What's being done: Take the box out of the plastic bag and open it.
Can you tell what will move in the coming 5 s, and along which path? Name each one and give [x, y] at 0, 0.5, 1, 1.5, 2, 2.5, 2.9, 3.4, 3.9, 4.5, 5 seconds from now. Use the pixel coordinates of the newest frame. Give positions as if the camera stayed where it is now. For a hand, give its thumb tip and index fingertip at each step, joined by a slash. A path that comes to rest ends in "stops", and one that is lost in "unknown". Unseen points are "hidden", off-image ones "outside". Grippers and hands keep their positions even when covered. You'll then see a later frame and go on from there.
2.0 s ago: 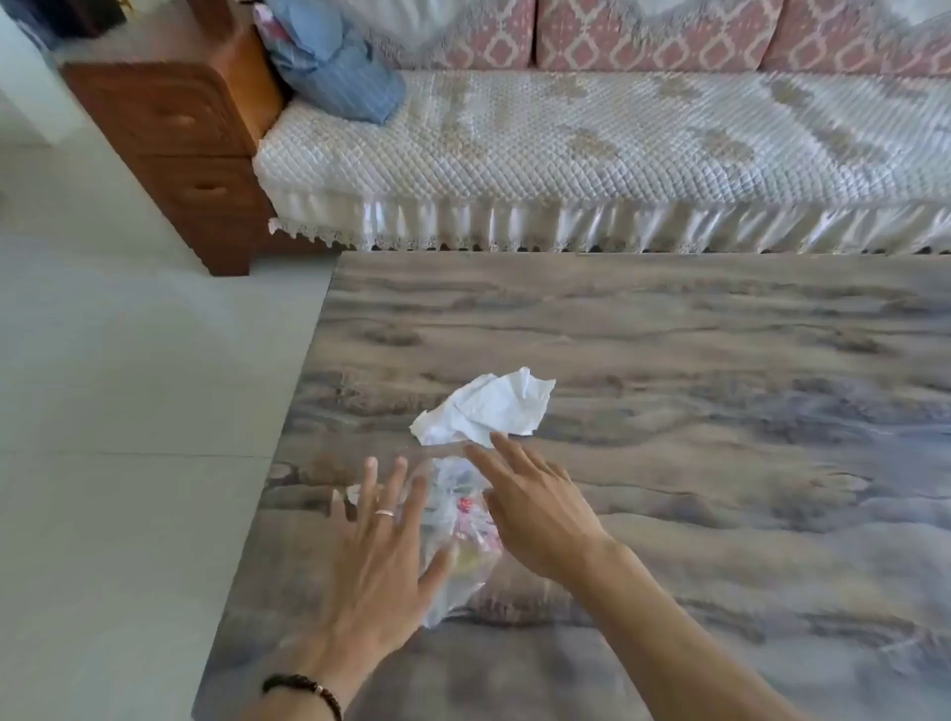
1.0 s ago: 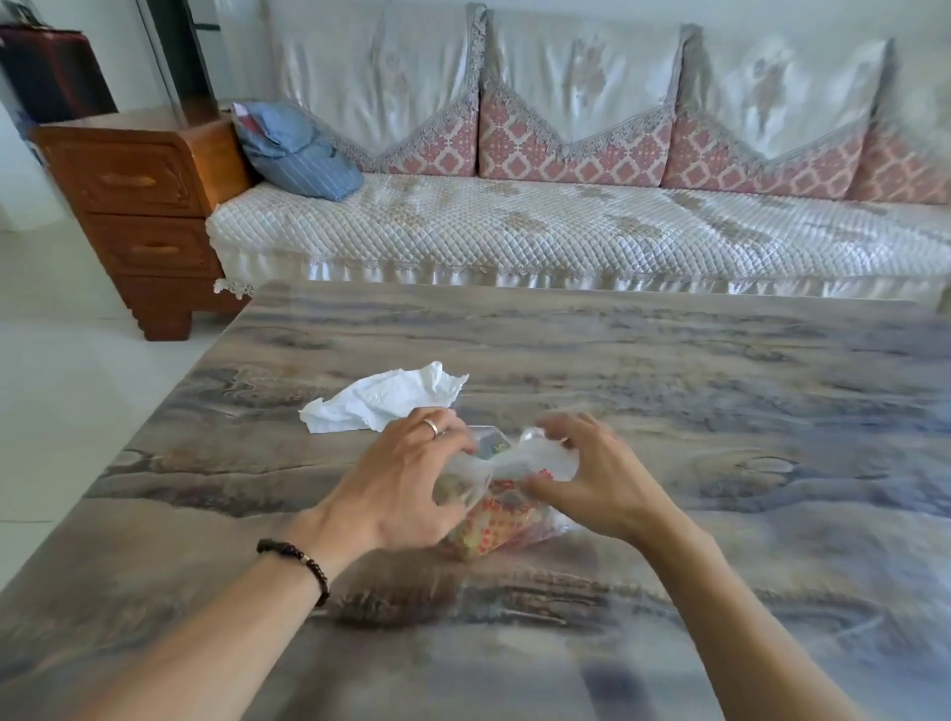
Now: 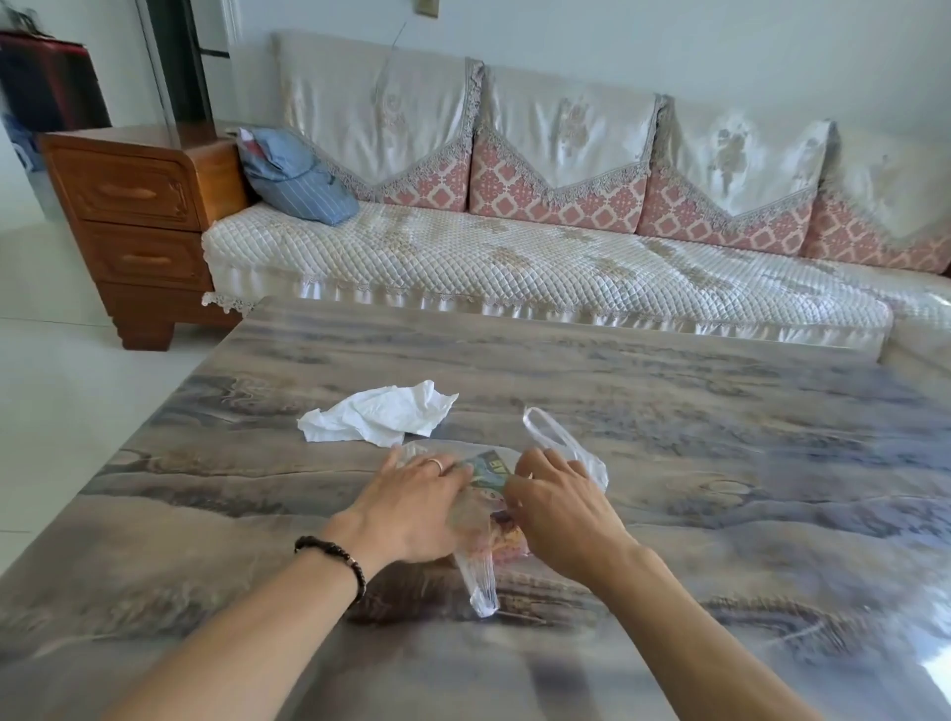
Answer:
clear plastic bag with red print: [487, 498] [494, 526] [477, 541] [307, 442] [271, 455] stops
yellow-green printed box lid: [492, 483] [489, 497] [465, 489] [389, 465] [430, 558] [491, 565] [494, 496] [556, 490] [477, 414] stops
plain cardboard box tray: hidden hidden hidden hidden hidden [480, 590] [484, 554] [479, 539] [463, 526] [456, 532] [462, 523]
small white paper slip: hidden hidden hidden hidden hidden hidden [480, 520] [480, 520] [480, 520] [465, 500] [533, 452]
left hand: [494, 537]/[471, 465] [483, 557]/[448, 450] [446, 541]/[429, 443] [284, 461]/[262, 446] [413, 625]/[390, 479] [489, 594]/[465, 498] [460, 569]/[437, 469] [483, 586]/[451, 467] [468, 577]/[442, 450] [470, 580]/[440, 451] [467, 580]/[433, 452]
right hand: [510, 497]/[505, 499] [515, 492]/[533, 493] [475, 491]/[474, 499] [427, 450]/[409, 456] [469, 494]/[449, 517] [486, 628]/[519, 507] [505, 516]/[515, 527] [611, 464]/[592, 483] [517, 424]/[510, 428] [456, 524]/[480, 497] [546, 455]/[546, 462]

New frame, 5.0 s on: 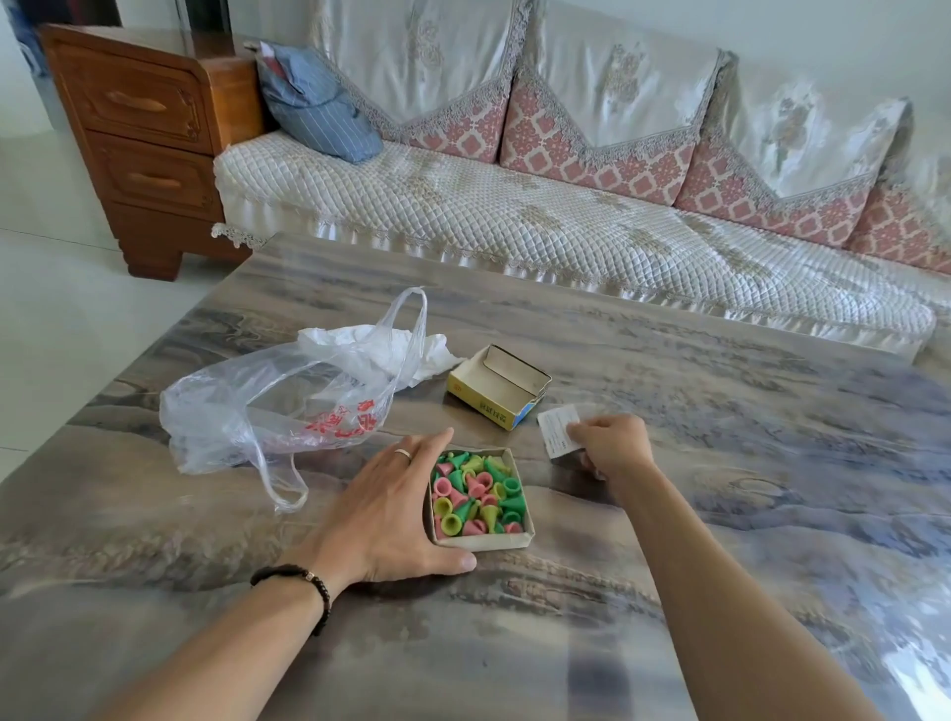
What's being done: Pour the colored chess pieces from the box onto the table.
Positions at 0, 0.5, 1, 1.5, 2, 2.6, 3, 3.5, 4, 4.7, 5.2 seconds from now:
plain cardboard box tray: [480, 500] [466, 507] [462, 507] [451, 514] [421, 521] [452, 513] [451, 515] [424, 520] [434, 519] [451, 514] [414, 521]
bunch of colored cone chess pieces: [477, 497] [477, 497] [454, 501] [445, 512] [418, 510] [442, 513] [442, 513] [412, 516] [420, 515] [560, 505] [560, 505]
left hand: [482, 561]/[454, 419] [476, 570]/[450, 416] [476, 571]/[446, 414] [450, 588]/[413, 423] [448, 586]/[410, 419] [452, 584]/[414, 426] [449, 589]/[416, 427] [446, 584]/[415, 425] [448, 586]/[416, 425] [449, 587]/[415, 428] [440, 584]/[408, 421]
right hand: [572, 433]/[570, 441] [451, 482]/[467, 468] [481, 451]/[501, 488] [504, 434]/[510, 453] [415, 495]/[438, 502] [493, 419]/[488, 432] [525, 453]/[535, 458] [417, 496]/[431, 486] [428, 456]/[447, 487] [527, 440]/[532, 441] [408, 489]/[411, 468]

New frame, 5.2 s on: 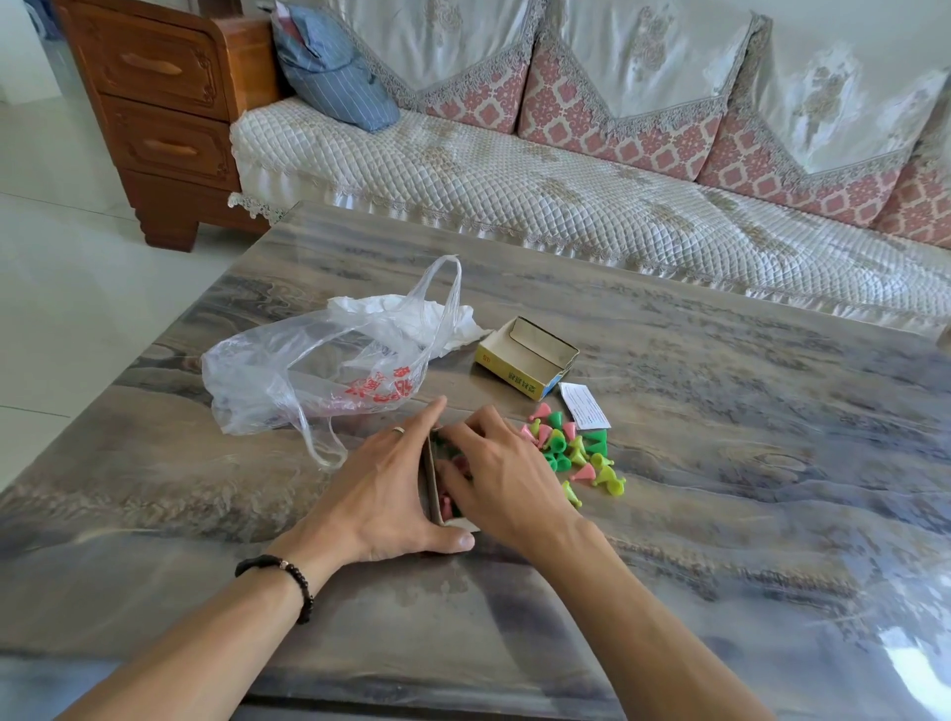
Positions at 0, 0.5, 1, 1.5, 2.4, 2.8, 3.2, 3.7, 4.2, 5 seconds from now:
plain cardboard box tray: [450, 485] [473, 483] [484, 479] [467, 488] [460, 489] [458, 492] [446, 487] [461, 493] stops
left hand: [477, 545]/[443, 389] [482, 543]/[447, 392] [484, 547]/[451, 395] [476, 550]/[451, 392] [457, 567]/[423, 397] [441, 557]/[420, 397] [439, 554]/[418, 398] [441, 559]/[420, 401] [452, 564]/[414, 397] [448, 562]/[415, 399]
right hand: [443, 454]/[444, 435] [468, 399]/[485, 436] [550, 413]/[562, 439] [470, 460]/[487, 464] [528, 388]/[542, 440] [493, 421]/[498, 435] [416, 480]/[443, 498] [494, 381]/[521, 437] [493, 412]/[494, 426] [497, 371]/[504, 446]

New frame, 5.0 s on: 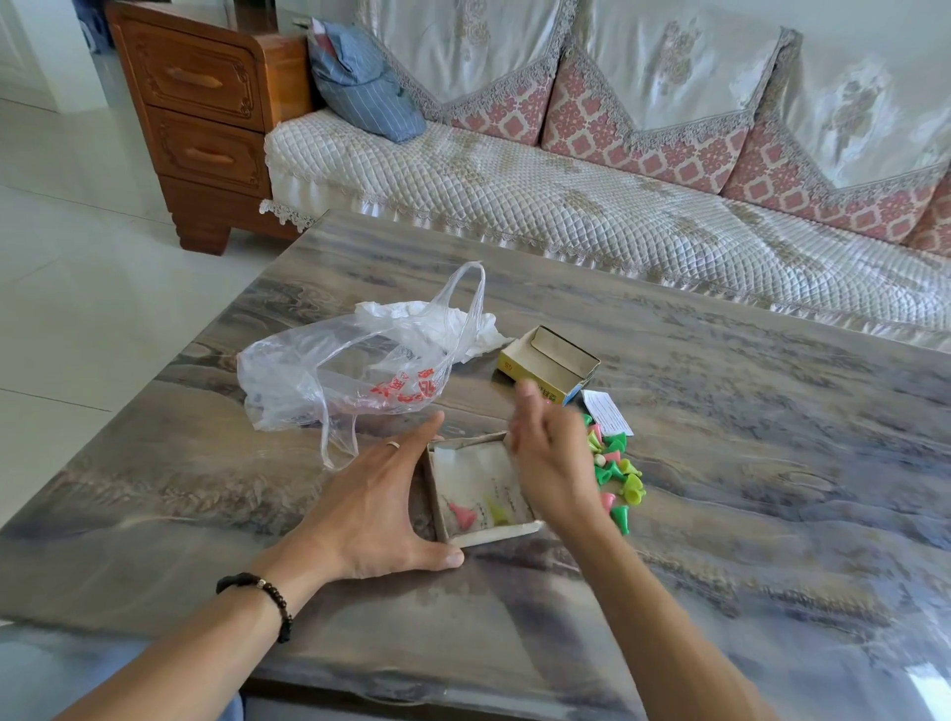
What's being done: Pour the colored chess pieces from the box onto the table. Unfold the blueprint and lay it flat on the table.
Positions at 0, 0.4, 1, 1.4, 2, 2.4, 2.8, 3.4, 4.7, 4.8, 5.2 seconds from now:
plain cardboard box tray: [483, 489] [484, 489] [474, 490] [484, 489] [465, 495] [480, 486] [476, 470] [469, 477] stops
Chinese checkers board sheet: [483, 480] [483, 480] [483, 480] [483, 480] [440, 497] [499, 434] [607, 414] hidden hidden hidden hidden
left hand: [468, 563]/[439, 403] [469, 565]/[438, 401] [469, 561]/[441, 401] [470, 562]/[440, 405] [467, 557]/[440, 402] [472, 544]/[434, 398] [483, 544]/[449, 396] [604, 373]/[597, 330] [870, 358]/[738, 169] [860, 356]/[769, 224] outside/[883, 167]
right hand: [521, 378]/[526, 452] [548, 408]/[550, 432] [470, 485]/[476, 494] [571, 437]/[571, 444] [462, 456]/[472, 461] [546, 397]/[540, 404] [630, 383]/[635, 376] [704, 359]/[672, 351] [892, 195]/[862, 213] [932, 169]/[883, 199] outside

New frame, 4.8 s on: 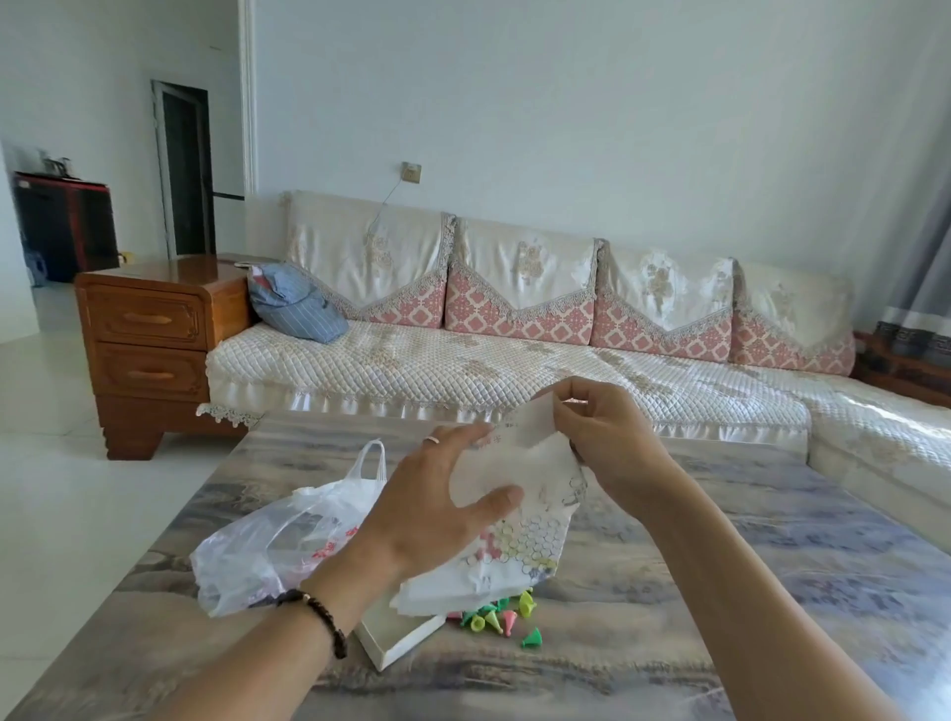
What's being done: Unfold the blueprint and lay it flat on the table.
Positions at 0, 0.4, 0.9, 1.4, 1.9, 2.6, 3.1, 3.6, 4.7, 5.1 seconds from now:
Chinese checkers board sheet: [508, 513] [533, 561] [522, 561] [582, 544] [620, 547] [772, 539] [740, 561] [653, 565] [652, 561] [646, 571]
left hand: [523, 487]/[498, 427] [512, 402]/[504, 416] [546, 485]/[541, 461] [550, 428]/[544, 447] [541, 487]/[554, 487] [691, 444]/[685, 453] [624, 492]/[625, 495] [567, 501]/[569, 493] [650, 569]/[602, 507] [622, 525]/[607, 503]
right hand: [547, 401]/[532, 415] [543, 400]/[555, 417] [591, 415]/[596, 422] [623, 492]/[614, 399] [649, 432]/[642, 448] [844, 454]/[837, 460] [752, 477]/[756, 486] [677, 514]/[679, 516] [622, 521]/[622, 499] [626, 520]/[623, 499]

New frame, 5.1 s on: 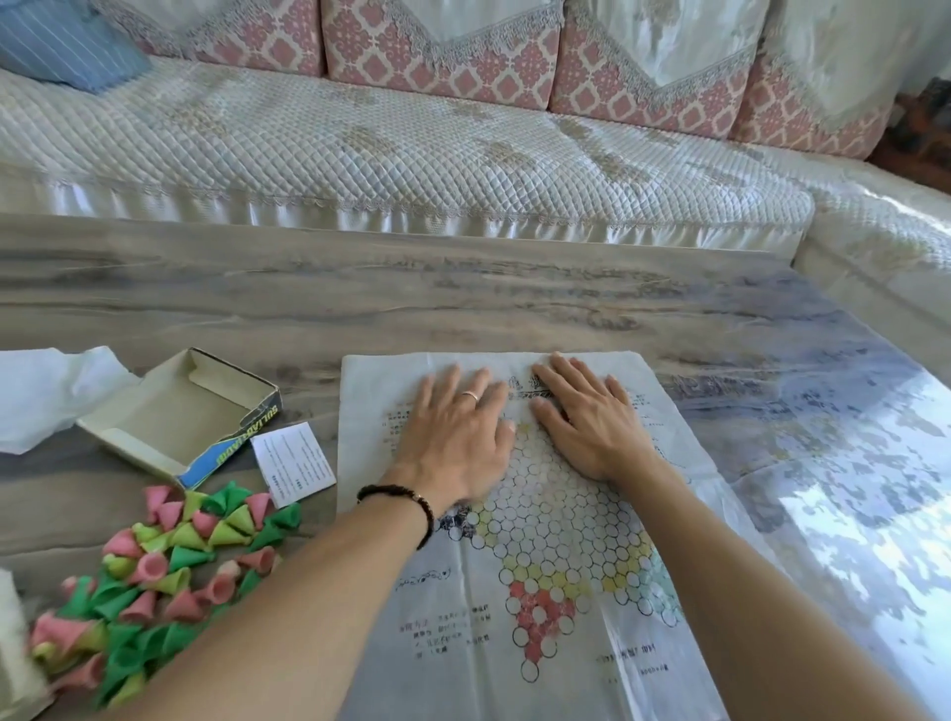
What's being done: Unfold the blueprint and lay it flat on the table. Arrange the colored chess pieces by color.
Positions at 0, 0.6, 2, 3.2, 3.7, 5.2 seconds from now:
bunch of colored cone chess pieces: [163, 580] [163, 580] [163, 580] [163, 580] [170, 605] [176, 612]
Chinese checkers board sheet: [542, 513] [533, 512] [549, 547] [520, 598] stops
left hand: [521, 412]/[506, 369] [555, 502]/[506, 417] outside/[451, 505] outside/[100, 653] [89, 676]/[153, 596] outside/[128, 689]
right hand: [534, 397]/[538, 357] [537, 394]/[539, 358] [605, 569]/[622, 496] outside [205, 638]/[175, 610] outside

